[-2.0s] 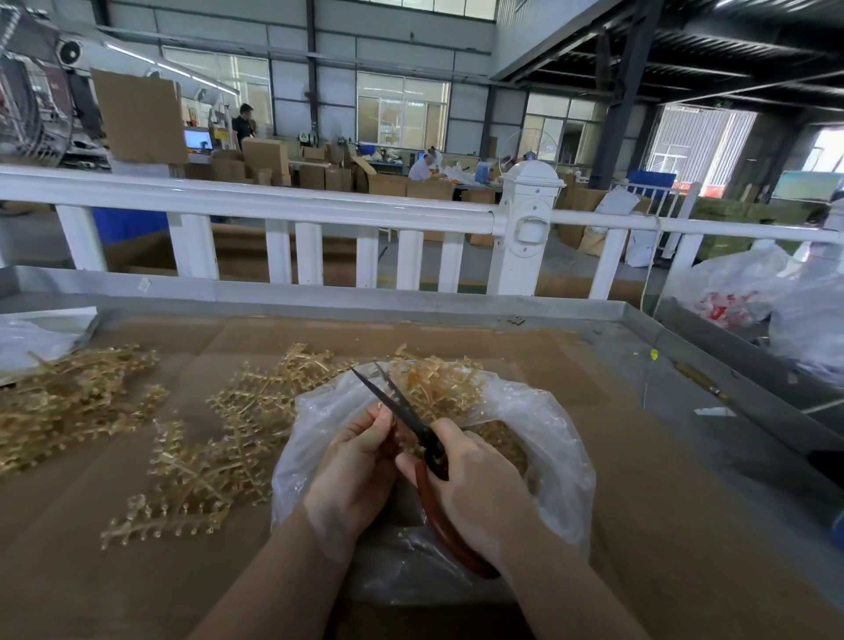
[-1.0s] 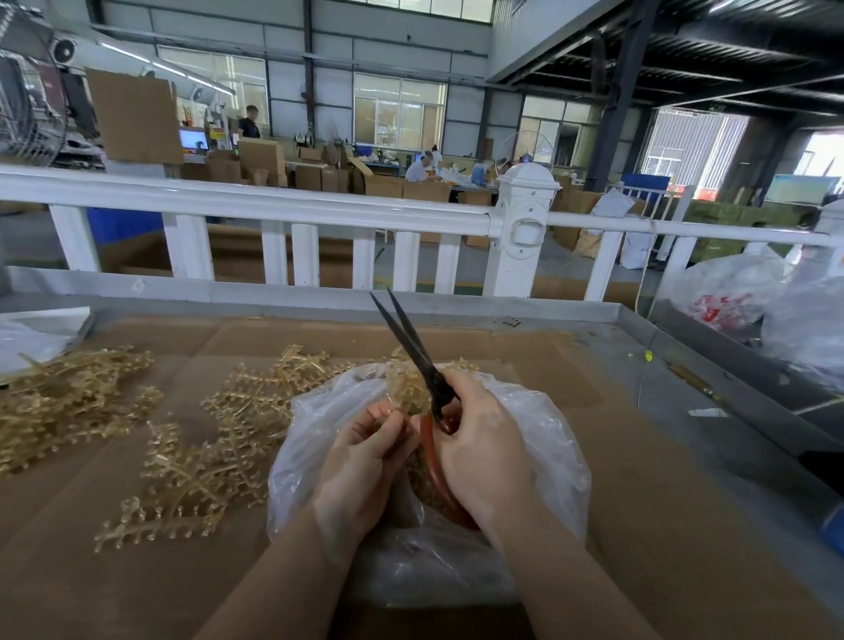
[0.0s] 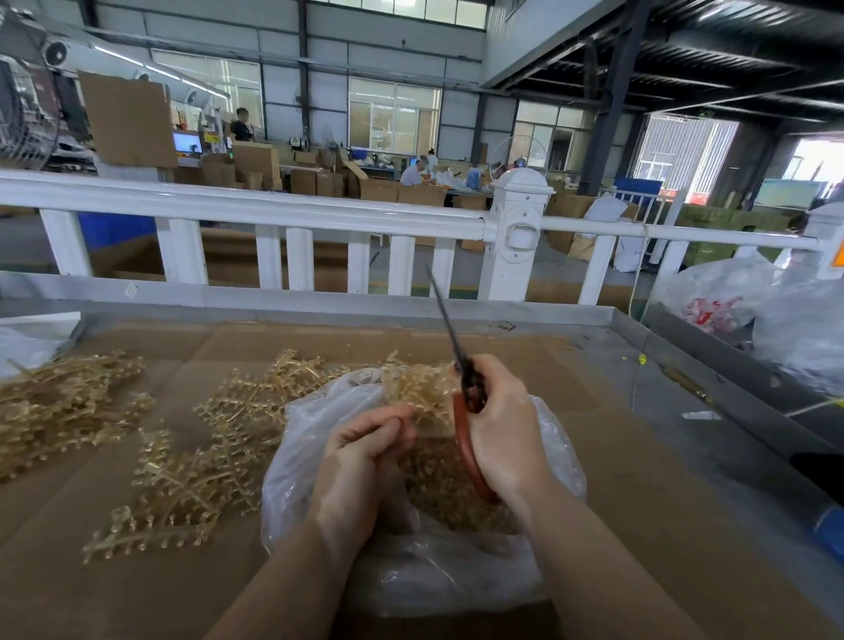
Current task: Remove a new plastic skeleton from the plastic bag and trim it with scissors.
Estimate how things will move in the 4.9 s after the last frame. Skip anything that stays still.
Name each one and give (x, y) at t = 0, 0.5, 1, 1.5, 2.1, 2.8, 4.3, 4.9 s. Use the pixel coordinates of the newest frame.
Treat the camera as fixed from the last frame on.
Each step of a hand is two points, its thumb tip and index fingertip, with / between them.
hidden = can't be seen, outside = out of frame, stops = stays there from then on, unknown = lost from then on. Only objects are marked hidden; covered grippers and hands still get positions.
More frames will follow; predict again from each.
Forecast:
red-handled scissors: (470, 383) (473, 376) (484, 374) (477, 384) (485, 388) (470, 401) (458, 464) (458, 464)
golden plastic skeleton: (429, 400) (427, 401) (430, 405) (423, 417) (425, 424) (412, 433) (361, 420) (366, 421)
left hand: (403, 429)/(413, 412) (421, 427)/(406, 389) (407, 425)/(406, 381) (416, 425)/(401, 378) (410, 407)/(404, 451) (445, 451)/(423, 438) (378, 417)/(388, 411) (388, 420)/(396, 417)
right hand: (448, 390)/(447, 377) (436, 399)/(445, 371) (444, 395)/(452, 364) (439, 406)/(446, 374) (449, 407)/(456, 376) (435, 420)/(441, 392) (425, 474)/(433, 447) (421, 475)/(432, 455)

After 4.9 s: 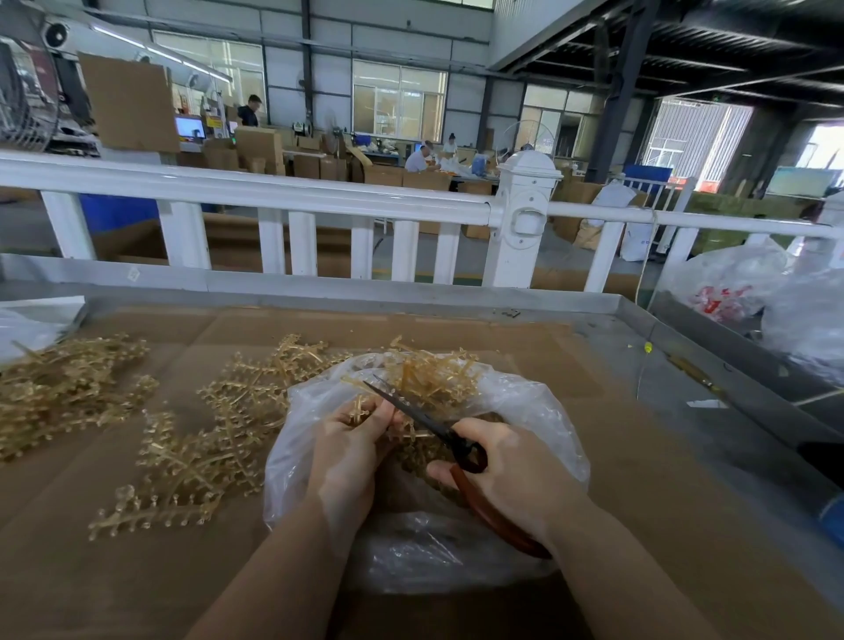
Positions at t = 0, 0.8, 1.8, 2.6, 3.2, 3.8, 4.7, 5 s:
red-handled scissors: (462, 449) (460, 446) (468, 440) (459, 443) (457, 439) (457, 429) (477, 384) (476, 386)
golden plastic skeleton: (369, 405) (382, 413) (377, 413) (378, 414) (378, 410) (376, 411) (414, 412) (419, 417)
left hand: (391, 405)/(400, 401) (418, 420)/(424, 421) (422, 423)/(423, 401) (408, 412)/(421, 416) (408, 412)/(423, 414) (406, 407)/(418, 412) (441, 414)/(419, 391) (421, 414)/(423, 420)
right hand: (424, 459)/(435, 440) (423, 451)/(437, 444) (428, 451)/(446, 442) (422, 451)/(435, 444) (420, 446)/(430, 433) (419, 432)/(437, 432) (439, 405)/(453, 372) (443, 399)/(456, 373)

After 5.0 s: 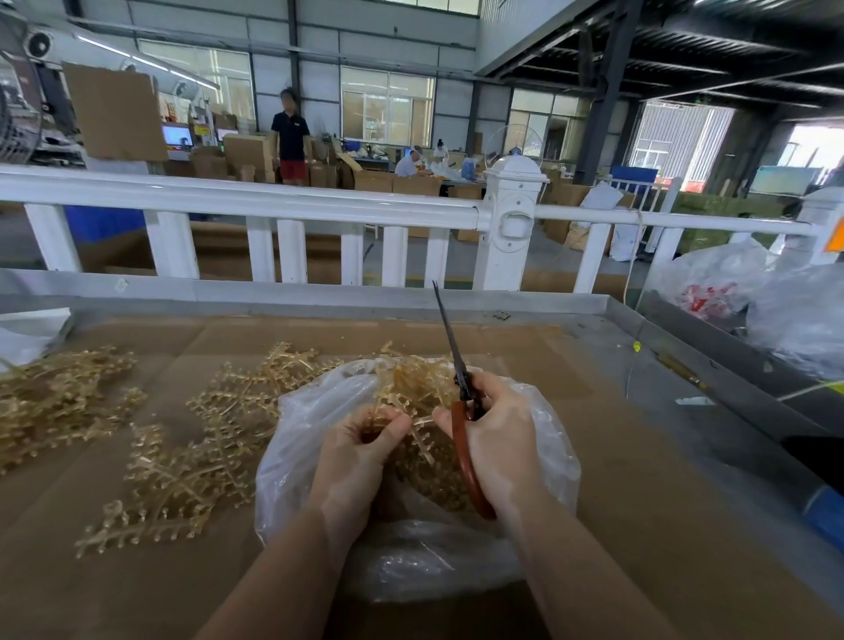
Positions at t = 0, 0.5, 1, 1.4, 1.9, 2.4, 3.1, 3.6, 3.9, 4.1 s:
red-handled scissors: (466, 391) (464, 398) (463, 406) (447, 437) (447, 439) (444, 440) (436, 449) stops
golden plastic skeleton: (410, 422) (407, 426) (396, 418) (372, 414) (374, 416) (365, 412) (353, 401) stops
left hand: (412, 419)/(414, 425) (400, 415)/(405, 405) (414, 444)/(386, 376) (411, 436)/(361, 367) (411, 429)/(362, 365) (394, 427)/(353, 369) (374, 418)/(342, 368) (377, 422)/(347, 372) (384, 425)/(355, 374) (385, 424)/(358, 375)
right hand: (434, 405)/(445, 378) (441, 415)/(445, 390) (441, 419)/(448, 392) (424, 450)/(444, 415) (427, 461)/(447, 420) (422, 460)/(442, 419) (411, 467)/(429, 425) (411, 465)/(426, 422) (405, 465)/(423, 425) (400, 465)/(420, 433)

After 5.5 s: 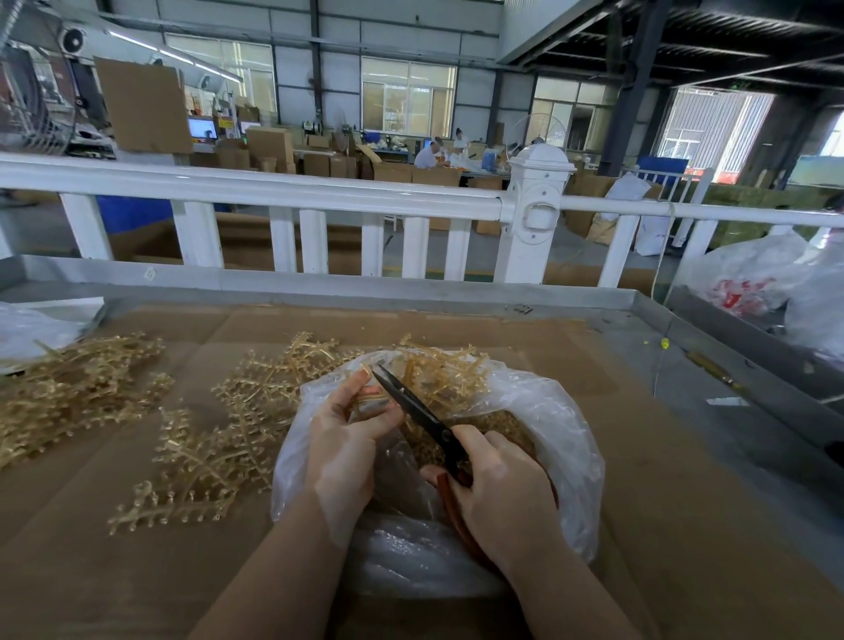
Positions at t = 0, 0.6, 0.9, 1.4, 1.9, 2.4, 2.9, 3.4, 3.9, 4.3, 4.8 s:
red-handled scissors: (450, 446) (451, 446) (452, 445) (465, 438) (452, 441) (444, 436) (443, 440) (436, 435) (440, 436) (465, 412) (458, 425)
golden plastic skeleton: (376, 391) (379, 392) (381, 393) (382, 381) (387, 387) (382, 386) (382, 387) (385, 383) (398, 409) (406, 406) (393, 408)
left hand: (402, 414)/(372, 368) (412, 425)/(396, 374) (411, 420)/(385, 372) (392, 398)/(384, 381) (392, 404)/(393, 386) (391, 399)/(391, 392) (389, 407)/(396, 404) (391, 407)/(401, 399) (402, 413)/(403, 409) (393, 418)/(407, 381) (406, 414)/(398, 384)
right hand: (417, 464)/(442, 433) (419, 459)/(440, 424) (420, 462)/(440, 427) (436, 458)/(459, 426) (421, 454)/(439, 418) (416, 443)/(430, 415) (412, 445)/(427, 426) (400, 445)/(424, 431) (406, 444)/(429, 431) (435, 419)/(446, 400) (435, 437)/(456, 392)

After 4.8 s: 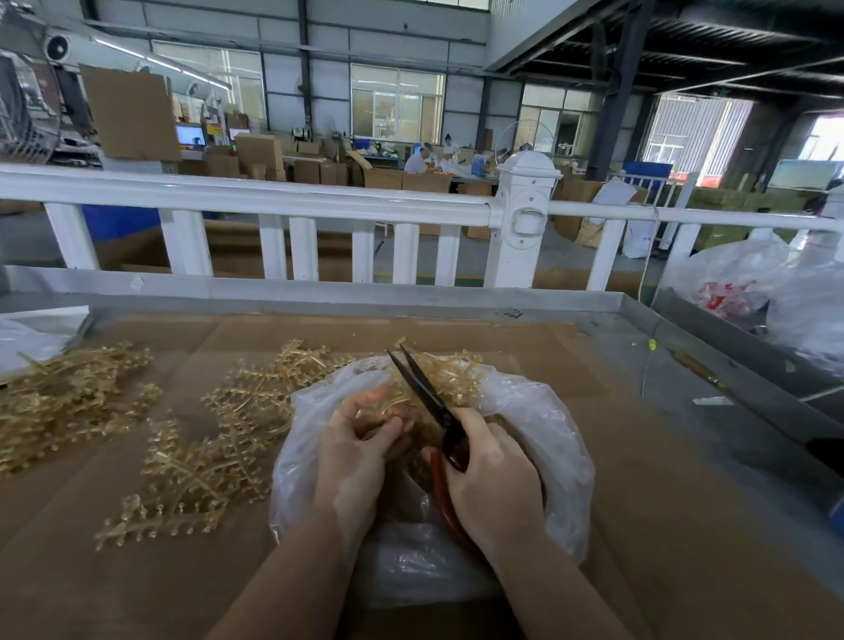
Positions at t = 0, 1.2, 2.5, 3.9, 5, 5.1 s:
red-handled scissors: (450, 429) (481, 415) (452, 436) (453, 433) (445, 452) (447, 454)
golden plastic skeleton: (385, 413) (399, 420) (383, 386) (376, 379) (374, 386) (374, 386)
left hand: (398, 419)/(389, 390) (404, 423)/(414, 406) (386, 413)/(389, 395) (386, 414)/(383, 390) stops
right hand: (427, 441)/(447, 396) (452, 424)/(477, 390) (436, 449)/(451, 404) (427, 448)/(444, 406) (412, 469)/(426, 424) (414, 468)/(427, 426)

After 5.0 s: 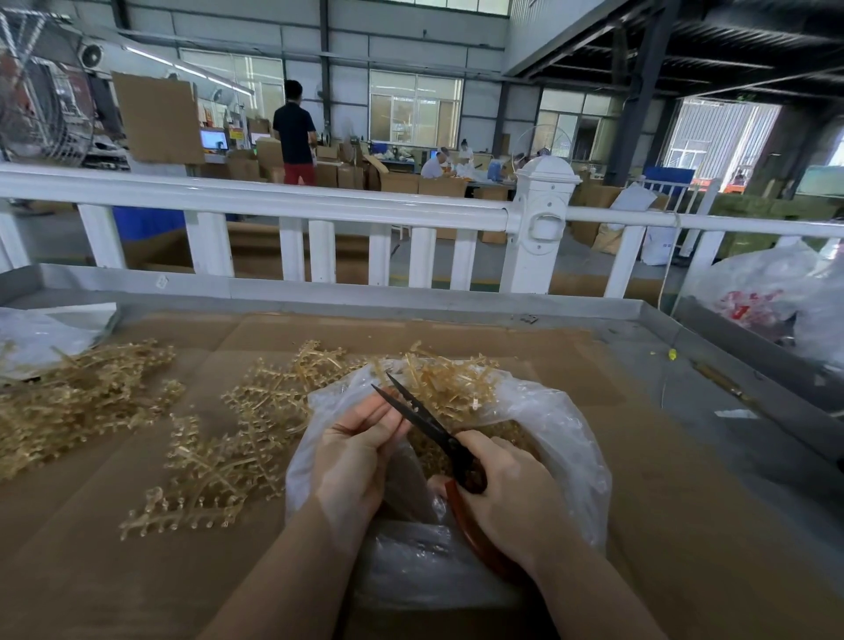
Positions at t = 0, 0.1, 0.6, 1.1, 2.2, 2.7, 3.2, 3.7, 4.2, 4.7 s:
red-handled scissors: (459, 457) (461, 459) (456, 451) (456, 449) (456, 454) (457, 453) (462, 441) (454, 438) (449, 446) (447, 451)
golden plastic skeleton: (389, 389) (390, 389) (393, 398) (387, 405) (376, 413) (376, 415) (395, 416) (405, 409) (392, 399) (389, 398)
left hand: (398, 419)/(396, 391) (399, 417)/(395, 388) (396, 415)/(399, 398) (400, 416)/(398, 403) (404, 421)/(388, 399) (404, 421)/(383, 409) (416, 423)/(406, 387) (411, 409)/(415, 418) (394, 412)/(404, 403) (391, 414)/(404, 404)
right hand: (426, 473)/(440, 428) (428, 472)/(441, 431) (428, 471)/(442, 430) (425, 466)/(444, 431) (429, 481)/(452, 445) (426, 467)/(441, 428) (430, 457)/(446, 422) (423, 446)/(442, 420) (418, 465)/(440, 428) (421, 467)/(439, 430)

